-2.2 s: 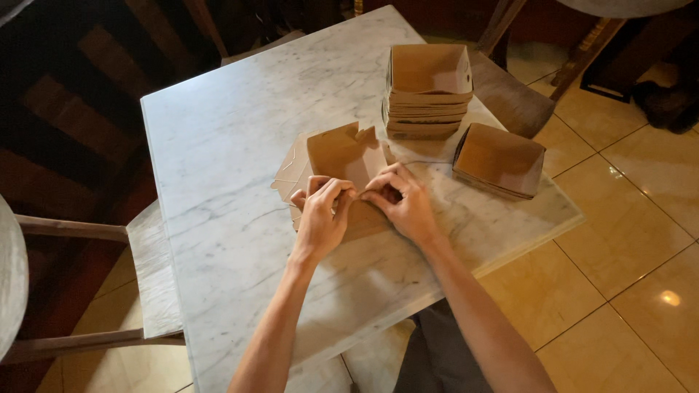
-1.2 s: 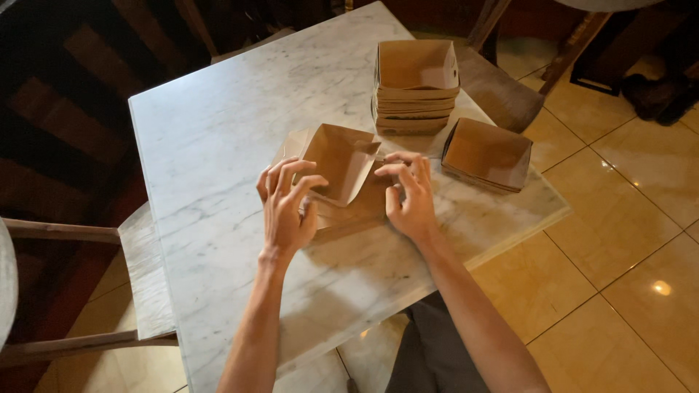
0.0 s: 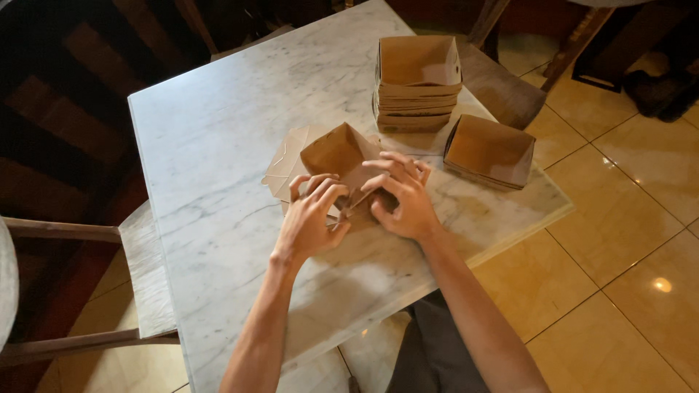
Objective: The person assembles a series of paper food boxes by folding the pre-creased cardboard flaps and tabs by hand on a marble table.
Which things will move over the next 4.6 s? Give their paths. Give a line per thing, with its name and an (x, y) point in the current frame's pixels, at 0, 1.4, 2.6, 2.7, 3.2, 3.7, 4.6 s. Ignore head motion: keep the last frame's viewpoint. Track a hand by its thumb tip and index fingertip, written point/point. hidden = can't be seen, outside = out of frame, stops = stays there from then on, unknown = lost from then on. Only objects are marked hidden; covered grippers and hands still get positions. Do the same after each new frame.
folded brown paper food box: (342, 166) (345, 155) (340, 157) (343, 155) (344, 158) (339, 157) (486, 146)
pre-creased brown cardboard box blank: (291, 167) (291, 167) (291, 167) (291, 167) (291, 167) (291, 167) (332, 169)
left hand: (344, 218)/(347, 199) (354, 191)/(348, 188) (359, 195)/(344, 189) (355, 199)/(338, 174) (351, 203)/(337, 191) (316, 196)/(319, 182) (343, 213)/(344, 195)
right hand: (375, 202)/(364, 192) (361, 182)/(361, 184) (360, 182)/(358, 185) (359, 184)/(357, 186) (377, 174)/(367, 153) (309, 170)/(344, 143) (486, 181)/(475, 130)

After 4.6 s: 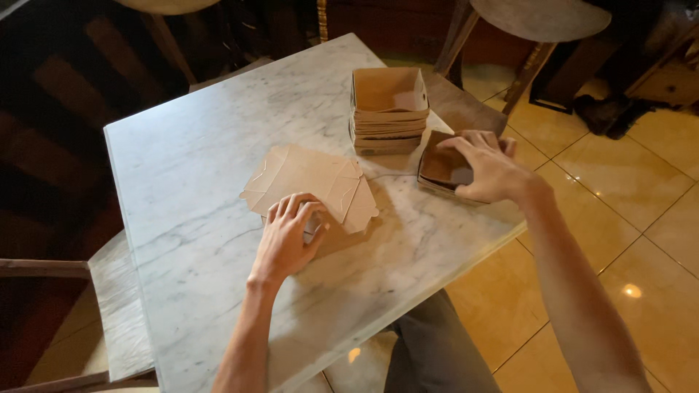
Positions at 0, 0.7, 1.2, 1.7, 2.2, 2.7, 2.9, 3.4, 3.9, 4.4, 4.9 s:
folded brown paper food box: (453, 164) (436, 158) (447, 167) stops
pre-creased brown cardboard box blank: (310, 187) (307, 186) (312, 199) (321, 201) (317, 197) (318, 198) (318, 196) (318, 184) (318, 185) (317, 188) (325, 190)
left hand: (323, 233)/(323, 215) (323, 230)/(323, 213) (332, 234)/(337, 198) (327, 257)/(321, 219) (317, 219)/(315, 219) (317, 215)/(316, 208) (315, 222)/(316, 208) (316, 223)/(317, 206) (316, 224)/(320, 207) (316, 225)/(318, 201) (328, 239)/(328, 229)
right hand: (456, 196)/(442, 149) (418, 193)/(419, 148) (401, 204)/(414, 147) (356, 237)/(358, 225) (350, 216)/(350, 211) (340, 210)/(338, 198) (330, 212)/(338, 199) (321, 222)/(326, 216) (341, 214)/(342, 210) (359, 212)/(359, 197) (345, 232)/(348, 230)

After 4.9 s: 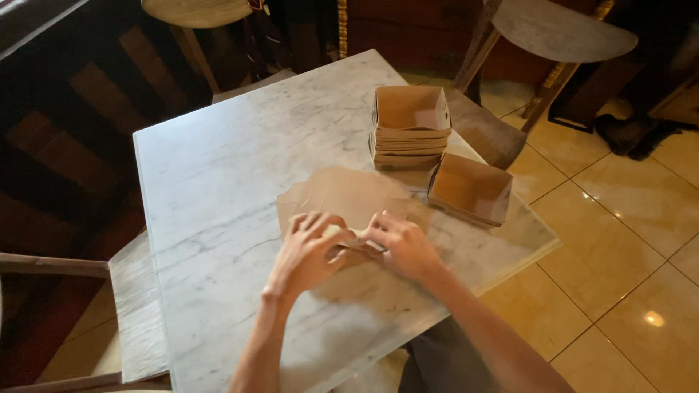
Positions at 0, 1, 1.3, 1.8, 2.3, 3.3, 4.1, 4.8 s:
left hand: (346, 254)/(346, 244) (335, 254)/(325, 245) (334, 254)/(339, 226) (343, 241)/(344, 225) (343, 235)/(343, 214) (338, 276)/(324, 241) (324, 249)/(318, 207) (322, 254)/(326, 231)
right hand: (363, 248)/(367, 246) (364, 255)/(361, 248) (358, 234)/(358, 230) (354, 225)/(354, 206) (357, 238)/(355, 211) (380, 237)/(368, 221) (333, 245)/(332, 236) (331, 248)/(338, 229)

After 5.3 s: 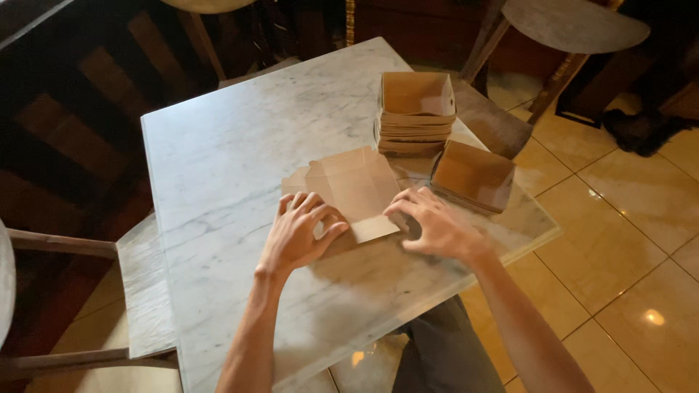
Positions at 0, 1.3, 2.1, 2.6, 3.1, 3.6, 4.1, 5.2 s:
pre-creased brown cardboard box blank: (356, 193) (336, 194) (336, 192) (333, 187) (358, 193) (366, 199) (358, 196) (360, 196)
left hand: (339, 229)/(337, 221) (361, 237)/(362, 228) (347, 225)/(349, 212) (345, 213)/(348, 210) (331, 225)/(331, 225) (337, 253)/(342, 220) (341, 219)/(334, 213) (341, 221)/(339, 210)
right hand: (404, 247)/(389, 219) (376, 214)/(375, 195) (385, 217)/(379, 211) (369, 212)/(365, 207) (395, 237)/(371, 209) (367, 233)/(364, 230) (362, 209)/(365, 197) (379, 218)/(367, 201)

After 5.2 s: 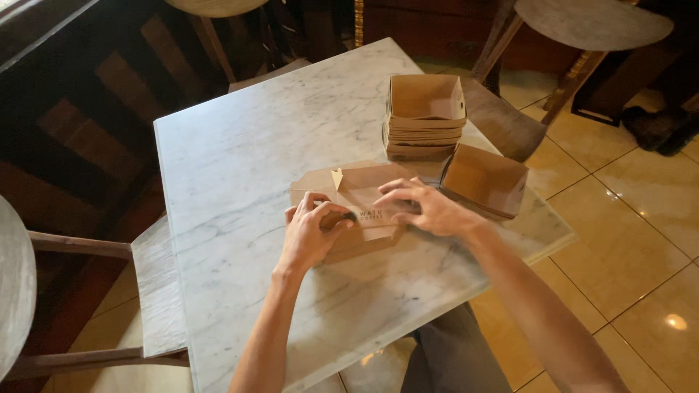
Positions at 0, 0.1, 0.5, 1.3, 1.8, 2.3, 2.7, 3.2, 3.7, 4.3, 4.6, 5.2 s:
pre-creased brown cardboard box blank: (368, 201) (368, 201) (375, 203) (366, 203) (369, 199) (364, 194) (363, 196) (368, 195) (367, 199) (362, 197) (363, 196) (353, 205)
left hand: (349, 225)/(347, 214) (349, 228)/(347, 214) (349, 233)/(349, 210) (337, 231)/(336, 232) (343, 234)/(341, 241) (352, 225)/(352, 220) (351, 230)/(352, 220) (359, 254)/(343, 213) (338, 236)/(331, 234) (334, 230)/(326, 202) (335, 234)/(334, 210) (334, 240)/(330, 231)
right hand: (387, 224)/(375, 207) (393, 224)/(380, 204) (398, 233)/(398, 207) (389, 242)/(380, 225) (389, 234)/(387, 232) (372, 224)/(370, 205) (376, 231)/(373, 206) (392, 235)/(377, 205) (372, 254)/(374, 238) (343, 227)/(349, 227) (349, 226)/(355, 223) (415, 247)/(395, 228)

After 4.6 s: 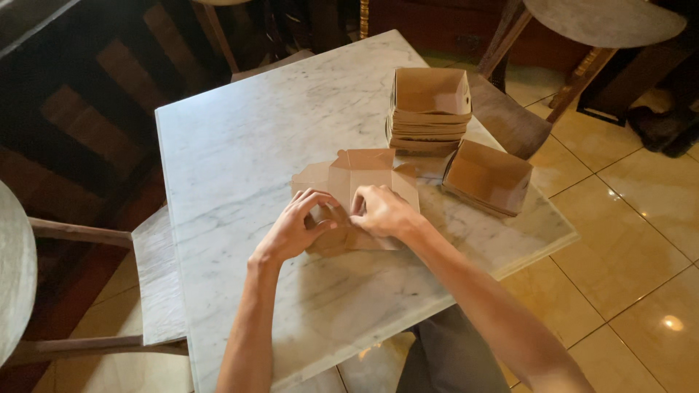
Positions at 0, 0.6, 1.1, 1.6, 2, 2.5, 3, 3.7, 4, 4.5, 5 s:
pre-creased brown cardboard box blank: (366, 190) (356, 199) (348, 196) (342, 195) (342, 194) (344, 193) (347, 190) (346, 187) (348, 187) (358, 181) (358, 187)
left hand: (337, 227)/(336, 204) (336, 234)/(332, 225) (363, 236)/(363, 229) (369, 232)/(373, 219) (373, 232)/(377, 226) (379, 255)/(379, 220) (354, 218)/(358, 211) (351, 211)/(358, 210) (351, 216)/(358, 212) (358, 236)/(354, 236) (354, 242)/(360, 214)
right hand: (351, 220)/(357, 217) (417, 242)/(398, 223) (400, 235)/(394, 227) (388, 212)/(392, 206) (384, 210)/(393, 191) (396, 212)/(393, 198) (395, 225)/(386, 222) (372, 223)/(372, 217) (373, 215)/(381, 205) (394, 229)/(376, 209) (376, 219)/(370, 214)

